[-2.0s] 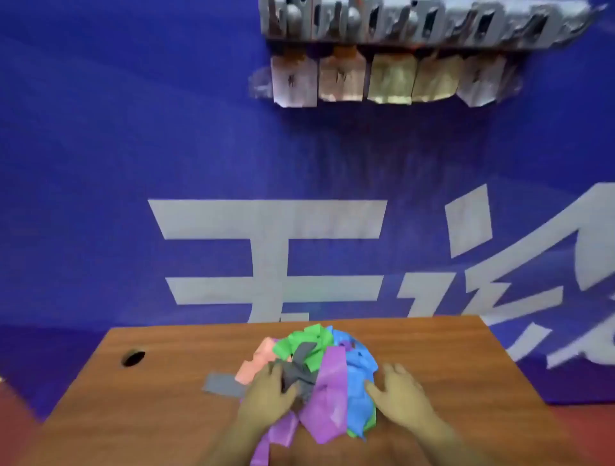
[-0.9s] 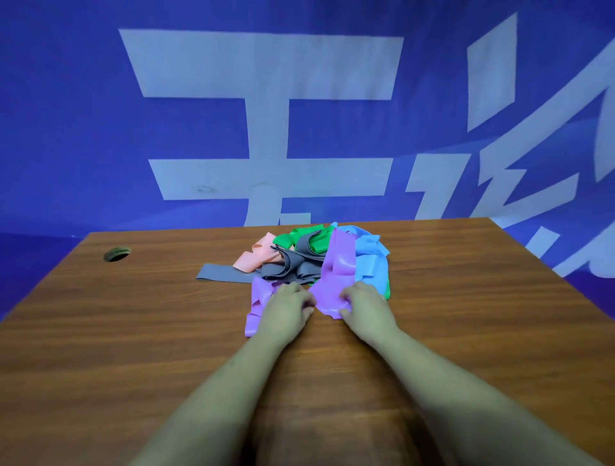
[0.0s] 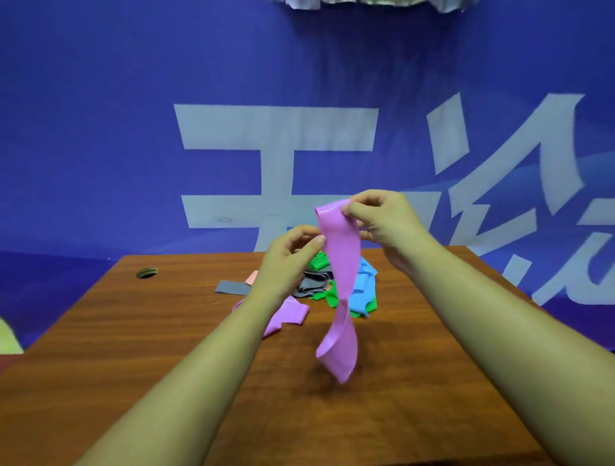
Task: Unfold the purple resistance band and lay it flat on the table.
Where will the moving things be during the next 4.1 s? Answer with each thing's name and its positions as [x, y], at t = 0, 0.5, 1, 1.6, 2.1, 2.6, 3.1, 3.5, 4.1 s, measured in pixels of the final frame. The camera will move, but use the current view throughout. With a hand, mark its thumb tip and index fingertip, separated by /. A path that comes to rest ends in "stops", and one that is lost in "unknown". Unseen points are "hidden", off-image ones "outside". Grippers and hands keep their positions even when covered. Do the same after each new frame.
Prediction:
purple resistance band: [342, 283] [306, 312] [317, 331] [313, 361] [306, 363] [297, 344] [286, 335] [282, 356] [279, 365]
left hand: [321, 239]/[327, 237] [295, 243]/[301, 248] [298, 284]/[310, 298] [307, 299]/[314, 294] [301, 299]/[303, 290] [303, 311]/[303, 292] [262, 371]/[265, 371] [231, 369]/[230, 354] [214, 366]/[220, 350]
right hand: [344, 210]/[344, 210] [316, 302]/[319, 303] [310, 268]/[318, 272] [316, 291]/[308, 297] [315, 298]/[312, 286] [299, 272]/[299, 276] [343, 274]/[338, 278] [351, 342]/[351, 338] [352, 354]/[350, 343]

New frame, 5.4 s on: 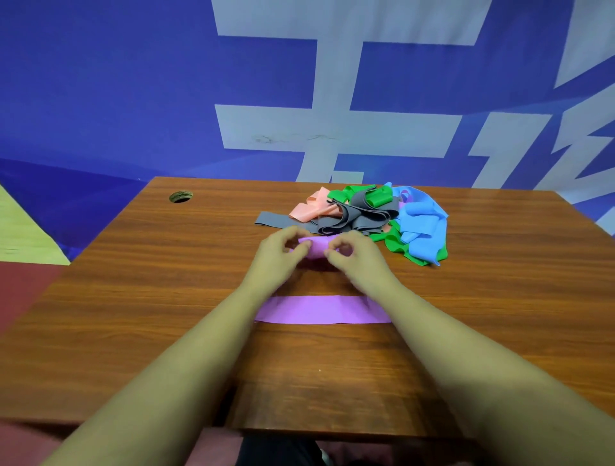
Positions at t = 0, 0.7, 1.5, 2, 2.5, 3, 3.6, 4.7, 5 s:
purple resistance band: [318, 247] [435, 290] [461, 297] [458, 350] [427, 306] [411, 308] [374, 279] [331, 311] [324, 310]
left hand: [307, 245]/[312, 240] [346, 178]/[359, 198] [344, 186]/[375, 177] [374, 169]/[384, 158] [384, 197]/[388, 191] [384, 303]/[379, 305] [294, 293]/[301, 290] [274, 309]/[271, 288] [273, 318]/[283, 297]
right hand: [326, 252]/[328, 254] [405, 140]/[400, 145] [457, 209]/[460, 225] [402, 174]/[397, 177] [400, 174]/[402, 181] [417, 156]/[418, 171] [456, 222]/[461, 224] [391, 302]/[388, 276] [368, 319]/[361, 293]

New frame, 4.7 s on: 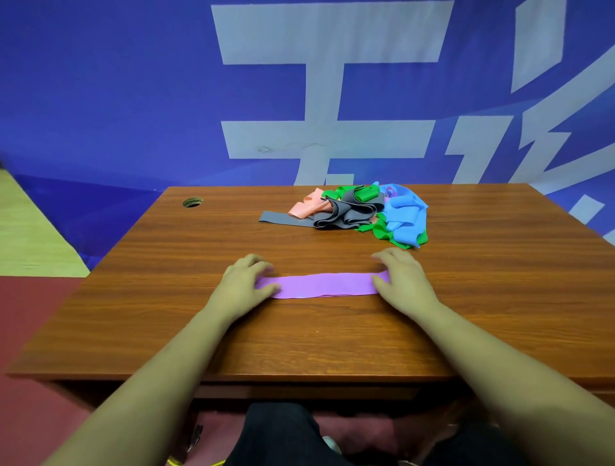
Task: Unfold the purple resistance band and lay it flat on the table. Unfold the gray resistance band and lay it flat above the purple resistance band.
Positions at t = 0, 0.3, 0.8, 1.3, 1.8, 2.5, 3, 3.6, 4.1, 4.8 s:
gray resistance band: [334, 216] [334, 216] [334, 216] [329, 209] [334, 202] [342, 215] [388, 226] [349, 234] [355, 215] [345, 242]
left hand: [277, 286]/[275, 269] [277, 294]/[285, 276] [291, 260]/[291, 259] [319, 221]/[316, 215] [317, 198]/[315, 202] [316, 193]/[316, 200] [356, 178]/[354, 153] [339, 166]/[342, 156] [364, 218]/[366, 221] [276, 244]/[273, 239]
right hand: [376, 276]/[373, 255] [357, 291]/[351, 271] [369, 256]/[367, 245] [337, 213]/[334, 200] [342, 196]/[344, 193] [389, 160]/[388, 160] [378, 151]/[375, 155] [356, 161]/[353, 161] [366, 127]/[369, 136] [413, 229]/[418, 228]

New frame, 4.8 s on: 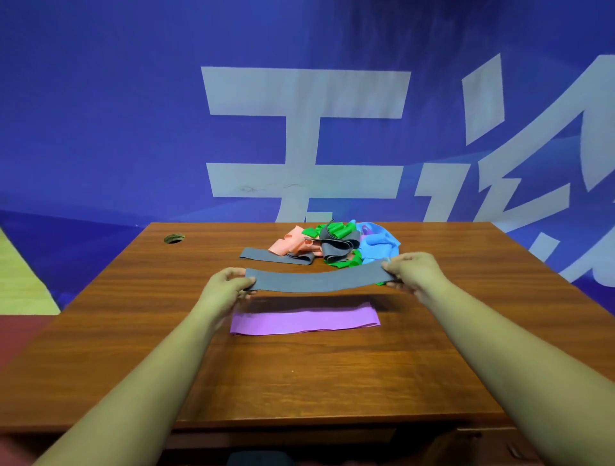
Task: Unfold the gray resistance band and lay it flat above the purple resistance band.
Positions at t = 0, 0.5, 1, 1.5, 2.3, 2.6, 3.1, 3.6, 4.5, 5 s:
gray resistance band: [319, 281] [302, 291] [297, 293] [302, 293] [302, 293] [302, 293] [302, 293] [302, 293] [302, 293] hidden
gray resistance band: [277, 257] [277, 257] [277, 257] [273, 243] [270, 208] [278, 219] [298, 230] [308, 256] [302, 289] [301, 291]
left hand: [253, 282]/[251, 277] [244, 286]/[238, 278] [241, 285]/[237, 281] [242, 251]/[233, 256] [272, 198]/[274, 191] [286, 185]/[283, 178] [308, 210]/[314, 207] [272, 297]/[274, 299] [244, 290]/[240, 283] [250, 290]/[248, 278]
right hand: [382, 267]/[387, 266] [358, 282]/[361, 282] [351, 279]/[354, 277] [301, 264]/[301, 260] [285, 201]/[286, 195] [297, 168]/[297, 169] [305, 170]/[309, 176] [359, 194]/[360, 199] [352, 272]/[359, 270] [351, 283]/[354, 272]

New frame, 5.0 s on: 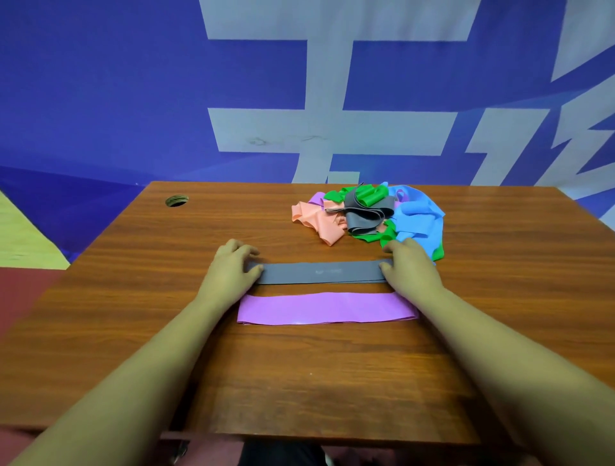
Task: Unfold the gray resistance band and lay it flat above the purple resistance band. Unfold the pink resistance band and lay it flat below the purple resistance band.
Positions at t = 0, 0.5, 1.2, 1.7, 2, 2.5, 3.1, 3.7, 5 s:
pink resistance band: [319, 221] [319, 221] [320, 203] [322, 177] [344, 186] [453, 223] [403, 251] [394, 273] [394, 257]
left hand: [261, 267]/[258, 252] [281, 281]/[283, 266] [326, 234]/[319, 227] [326, 175]/[320, 171] [332, 142]/[326, 153] [403, 181]/[394, 192] [359, 144]/[360, 145] [341, 149]/[354, 198] [395, 240]/[391, 213]
right hand: [384, 263]/[387, 249] [353, 277]/[349, 260] [335, 237]/[334, 236] [342, 170]/[342, 176] [356, 132]/[356, 138] [378, 86]/[384, 95] [389, 128]/[381, 149] [374, 174]/[386, 185] [409, 132]/[402, 139]

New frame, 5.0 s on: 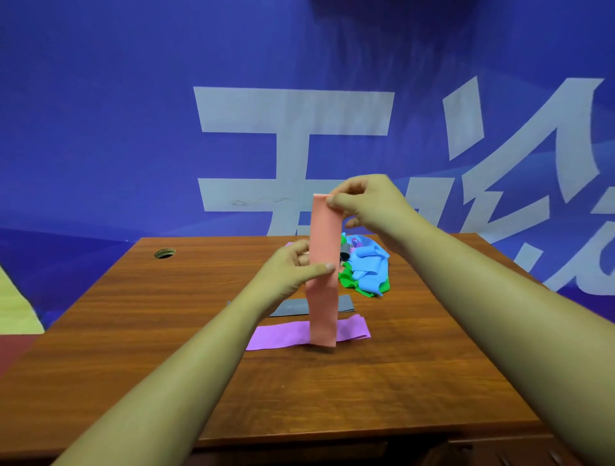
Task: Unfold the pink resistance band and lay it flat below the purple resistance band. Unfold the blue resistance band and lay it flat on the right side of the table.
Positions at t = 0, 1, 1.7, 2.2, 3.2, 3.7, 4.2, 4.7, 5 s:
pink resistance band: [324, 270] [300, 345] [293, 364] [306, 363] stops
blue resistance band: [370, 269] [370, 269] [370, 269] [370, 269] [371, 247] [347, 271] [380, 276] [377, 299] [403, 282]
left hand: [333, 266]/[331, 249] [222, 352]/[225, 348] [209, 371]/[207, 373] [260, 309]/[263, 307] [359, 250]/[366, 251] [372, 216]/[367, 222] [379, 233]/[370, 216] [382, 231]/[385, 242] [410, 266]/[413, 268]
right hand: [333, 199]/[329, 203] [371, 326]/[372, 328] [368, 351]/[370, 351] [372, 308]/[375, 302] [384, 242]/[383, 246] [384, 208]/[383, 217] [389, 213]/[389, 238] [397, 232]/[395, 232] [423, 215]/[420, 217]

